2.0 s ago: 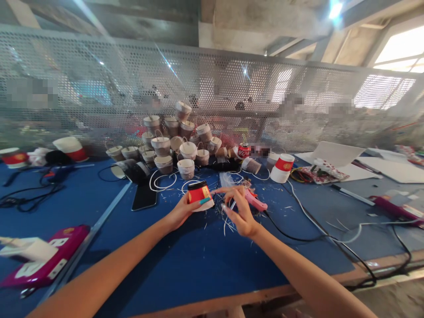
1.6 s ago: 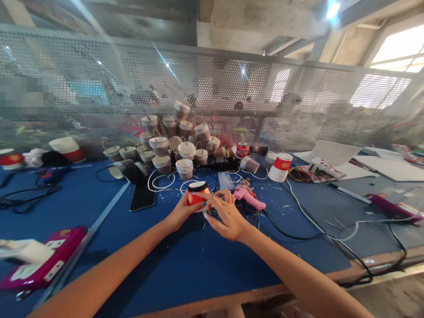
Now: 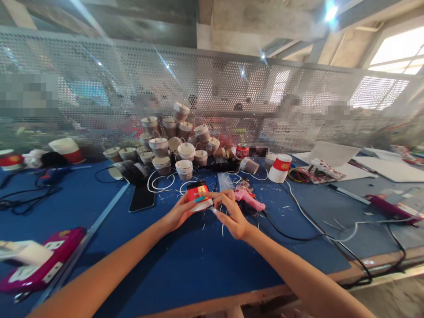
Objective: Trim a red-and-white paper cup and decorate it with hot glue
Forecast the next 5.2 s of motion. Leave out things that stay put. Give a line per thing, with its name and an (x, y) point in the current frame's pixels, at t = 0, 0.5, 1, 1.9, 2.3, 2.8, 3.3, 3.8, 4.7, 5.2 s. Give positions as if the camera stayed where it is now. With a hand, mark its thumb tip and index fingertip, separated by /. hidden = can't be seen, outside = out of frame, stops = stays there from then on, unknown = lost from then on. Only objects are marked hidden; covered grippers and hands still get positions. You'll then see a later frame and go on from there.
red-and-white paper cup with black trim: (199, 196) (199, 201) (196, 198) (197, 198) (196, 195) (191, 190) (193, 193) stops
pink hot glue gun: (248, 198) (248, 198) (248, 198) (248, 198) (242, 191) (245, 183) (236, 187) (231, 191) (226, 196) (227, 195)
left hand: (198, 202)/(201, 193) (203, 214)/(209, 194) (195, 209)/(203, 194) (197, 210)/(203, 191) (196, 207)/(199, 190) (199, 201)/(194, 188) (196, 202)/(199, 190) (197, 204)/(202, 194) stops
right hand: (216, 212)/(217, 214) (216, 211)/(217, 211) (228, 195)/(229, 199) unknown

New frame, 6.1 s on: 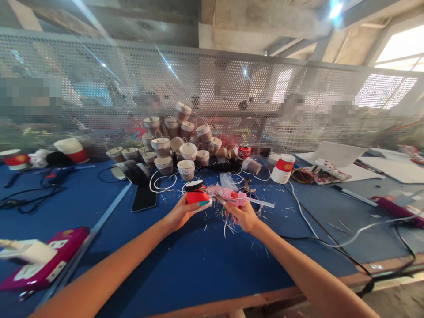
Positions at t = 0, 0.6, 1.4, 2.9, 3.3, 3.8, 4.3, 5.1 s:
pink hot glue gun: (229, 195) (230, 195) (231, 192) (251, 204) (251, 204) (251, 204) (251, 204) (237, 193)
left hand: (202, 205)/(204, 192) (200, 205)/(203, 192) (196, 207)/(203, 194) (206, 212)/(209, 192) (202, 213)/(206, 192) (200, 213)/(208, 196) (195, 213)/(207, 196) (201, 206)/(201, 189)
right hand: (222, 202)/(217, 206) (224, 200)/(217, 200) (225, 197)/(219, 199) (220, 219)/(210, 205) (224, 214)/(220, 202) (230, 206)/(229, 196) (231, 206)/(232, 199) (236, 199)/(238, 186)

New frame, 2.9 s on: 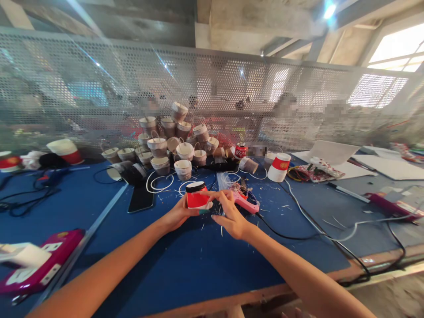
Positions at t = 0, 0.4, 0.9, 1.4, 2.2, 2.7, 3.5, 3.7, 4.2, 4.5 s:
pink hot glue gun: (245, 201) (245, 201) (245, 201) (245, 201) (234, 192) (237, 188) (227, 191) (222, 196) stops
left hand: (203, 211)/(206, 192) (199, 213)/(203, 192) (197, 213)/(205, 196) (192, 213)/(204, 195) (197, 205)/(198, 188) (196, 203)/(198, 191) (196, 202)/(200, 190) (198, 203)/(200, 191) stops
right hand: (217, 218)/(207, 204) (220, 213)/(217, 201) (226, 205)/(226, 195) (228, 205)/(228, 198) (233, 198)/(235, 185) (242, 196)/(244, 192) (221, 199)/(221, 195) (216, 204)/(215, 204) stops

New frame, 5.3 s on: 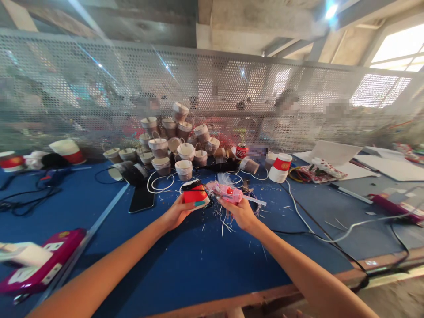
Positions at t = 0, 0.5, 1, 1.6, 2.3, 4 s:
pink hot glue gun: (227, 192) (235, 184) (254, 201) (252, 197) (252, 197) (247, 188)
right hand: (220, 200)/(217, 200) (236, 192)/(238, 190) (234, 198)/(232, 189) (218, 216)/(211, 209) (232, 200)/(233, 190) (248, 195)/(253, 188)

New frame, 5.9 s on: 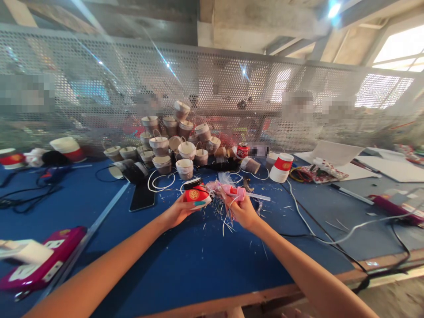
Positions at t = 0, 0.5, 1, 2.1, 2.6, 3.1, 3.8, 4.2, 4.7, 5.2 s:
pink hot glue gun: (229, 191) (230, 188) (242, 191) (252, 200) stops
right hand: (223, 196)/(224, 204) (225, 191)/(224, 197) (243, 195)/(248, 186) (227, 210)/(221, 199) (220, 216)/(214, 207) (228, 206)/(225, 200) (231, 203)/(230, 198) (219, 221)/(213, 213) (224, 215)/(219, 210) (225, 215)/(220, 208)

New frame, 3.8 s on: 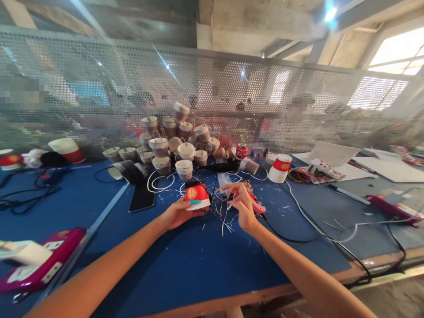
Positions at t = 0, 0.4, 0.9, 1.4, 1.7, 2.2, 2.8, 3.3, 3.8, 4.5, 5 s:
red-and-white paper cup with black trim: (197, 196) (198, 197) (199, 197) (197, 197) (197, 197) (198, 197) (199, 195) (197, 194) (199, 195) (201, 196) (190, 189)
pink hot glue gun: (252, 202) (252, 202) (252, 202) (252, 202) (252, 202) (252, 202) (252, 202) (252, 202) (252, 202) (252, 202) (241, 191)
left hand: (192, 204)/(203, 195) (199, 209)/(204, 193) (198, 211)/(204, 194) (199, 210)/(203, 192) (197, 210)/(203, 192) (202, 210)/(203, 192) (206, 206)/(203, 190) (206, 204)/(202, 189) (208, 207)/(203, 191) (209, 207)/(201, 190) (195, 196)/(194, 189)
right hand: (230, 204)/(229, 198) (219, 222)/(212, 214) (223, 215)/(218, 210) (224, 216)/(220, 209) (229, 204)/(226, 198) (220, 221)/(214, 215) (224, 220)/(219, 214) (224, 217)/(219, 212) (221, 221)/(212, 215) (220, 215)/(214, 209) (238, 193)/(245, 185)

